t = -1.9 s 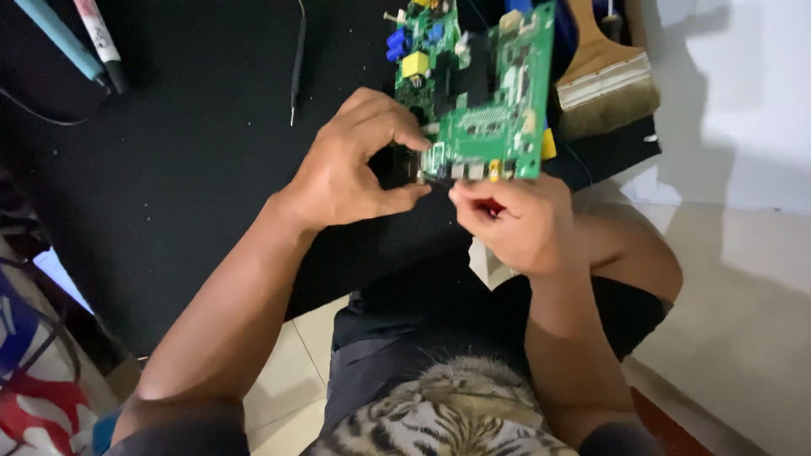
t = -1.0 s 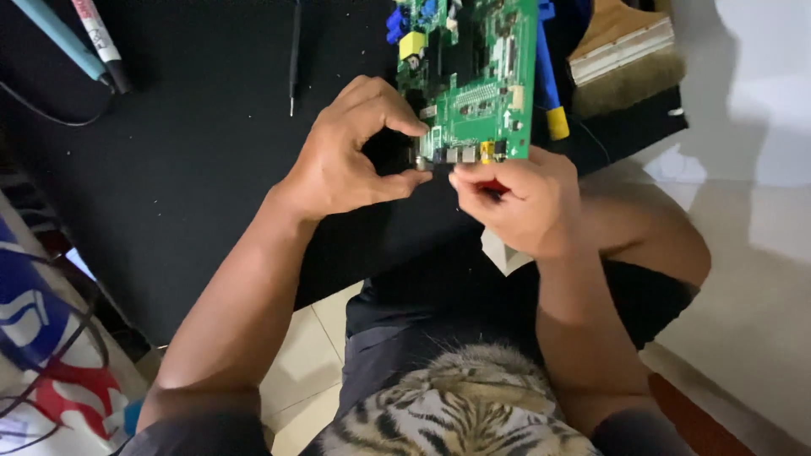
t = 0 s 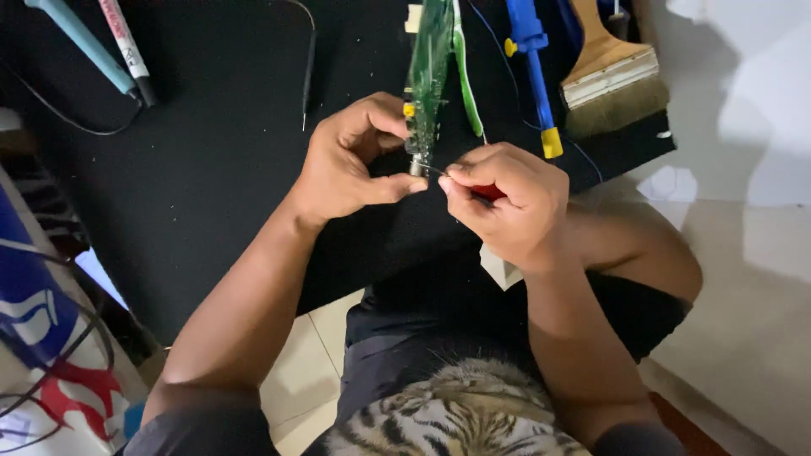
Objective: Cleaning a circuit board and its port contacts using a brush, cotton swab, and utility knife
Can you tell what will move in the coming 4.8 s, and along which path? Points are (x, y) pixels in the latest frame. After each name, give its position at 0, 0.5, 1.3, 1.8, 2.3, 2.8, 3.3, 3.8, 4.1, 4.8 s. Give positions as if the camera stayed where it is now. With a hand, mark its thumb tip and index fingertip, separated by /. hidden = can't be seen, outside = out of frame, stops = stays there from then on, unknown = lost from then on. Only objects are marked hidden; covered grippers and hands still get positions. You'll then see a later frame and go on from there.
green circuit board: (428, 66) (409, 69) (424, 77) (429, 81) (403, 67) (406, 57) (400, 48) (399, 43) (396, 45) (394, 38)
red utility knife: (485, 193) (478, 207) (481, 210) (482, 205) (490, 194) (491, 191) (482, 191) (489, 192) (482, 199) (478, 196)
left hand: (427, 187)/(413, 136) (421, 198)/(412, 131) (416, 195)/(399, 155) (416, 200)/(403, 157) (398, 193)/(397, 98) (393, 171)/(390, 101) (404, 173)/(402, 131) (406, 173)/(402, 135) (406, 174)/(403, 141) (410, 170)/(393, 103)
right hand: (447, 169)/(452, 181) (446, 173)/(451, 191) (449, 190)/(460, 190) (446, 189)/(464, 190) (449, 179)/(471, 176) (455, 175)/(467, 161) (450, 167)/(458, 160) (458, 163)/(461, 154) (457, 168)/(460, 164) (455, 172)/(460, 162)

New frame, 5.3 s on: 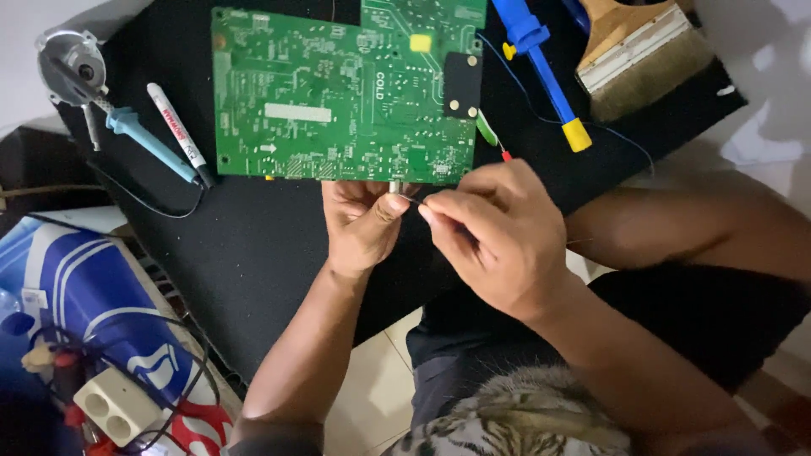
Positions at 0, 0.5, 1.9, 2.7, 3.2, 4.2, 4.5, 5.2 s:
green circuit board: (352, 91) (352, 91) (389, 95) (382, 91) (359, 90) (350, 96) (346, 99) (337, 94)
left hand: (406, 204)/(368, 138) (403, 197)/(371, 135) (391, 200)/(375, 141) (390, 201)/(373, 143) (396, 200)/(364, 134) (403, 201)/(367, 140) (405, 204)/(379, 152) (395, 200)/(369, 147)

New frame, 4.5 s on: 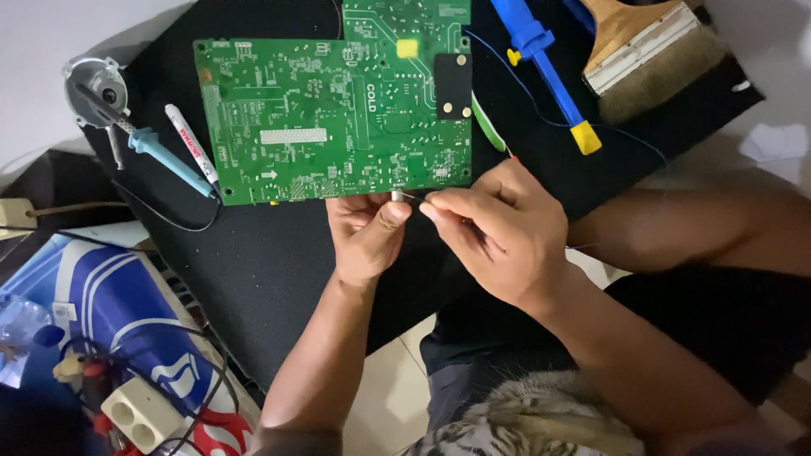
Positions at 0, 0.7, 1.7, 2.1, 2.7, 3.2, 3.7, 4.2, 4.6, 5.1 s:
green circuit board: (345, 111) (335, 107) (374, 104) (376, 102) (365, 100) (366, 102) (322, 103) (297, 125) (248, 119) (201, 122)
red utility knife: (471, 225) (464, 234) (444, 227) (447, 228) (449, 239) (461, 231) (455, 243) (497, 241) (536, 182) (478, 181)
left hand: (405, 211)/(377, 162) (394, 208)/(368, 157) (361, 203)/(366, 130) (368, 205)/(369, 153) (367, 208)/(365, 189) (376, 207)/(365, 160) (344, 201)/(321, 147) (321, 194)/(296, 133) (314, 191)/(247, 127) (309, 200)/(220, 146)
right hand: (433, 209)/(433, 196) (428, 212)/(429, 203) (405, 210)/(412, 209) (407, 209)/(414, 207) (408, 215)/(413, 210) (416, 211)/(421, 206) (411, 227)/(416, 224) (508, 197)/(494, 180) (568, 129)/(548, 164) (451, 208)/(460, 190)

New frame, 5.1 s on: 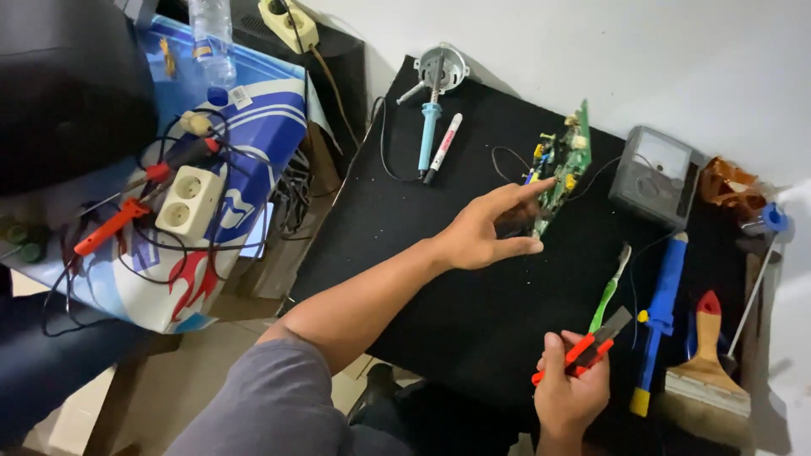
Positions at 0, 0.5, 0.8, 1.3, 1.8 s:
green circuit board: (563, 171) (576, 242) (547, 254) (560, 266) (558, 265)
red utility knife: (585, 348) (615, 360) (600, 350) (616, 340) (615, 344)
left hand: (532, 250)/(551, 186) (507, 272)/(541, 250) (495, 272)/(526, 259) (503, 273)/(533, 248) (496, 273)/(525, 253)
right hand: (550, 340)/(566, 339) (588, 341)/(598, 338) (574, 333)/(590, 325) (579, 330)/(601, 325) (576, 329)/(598, 327)

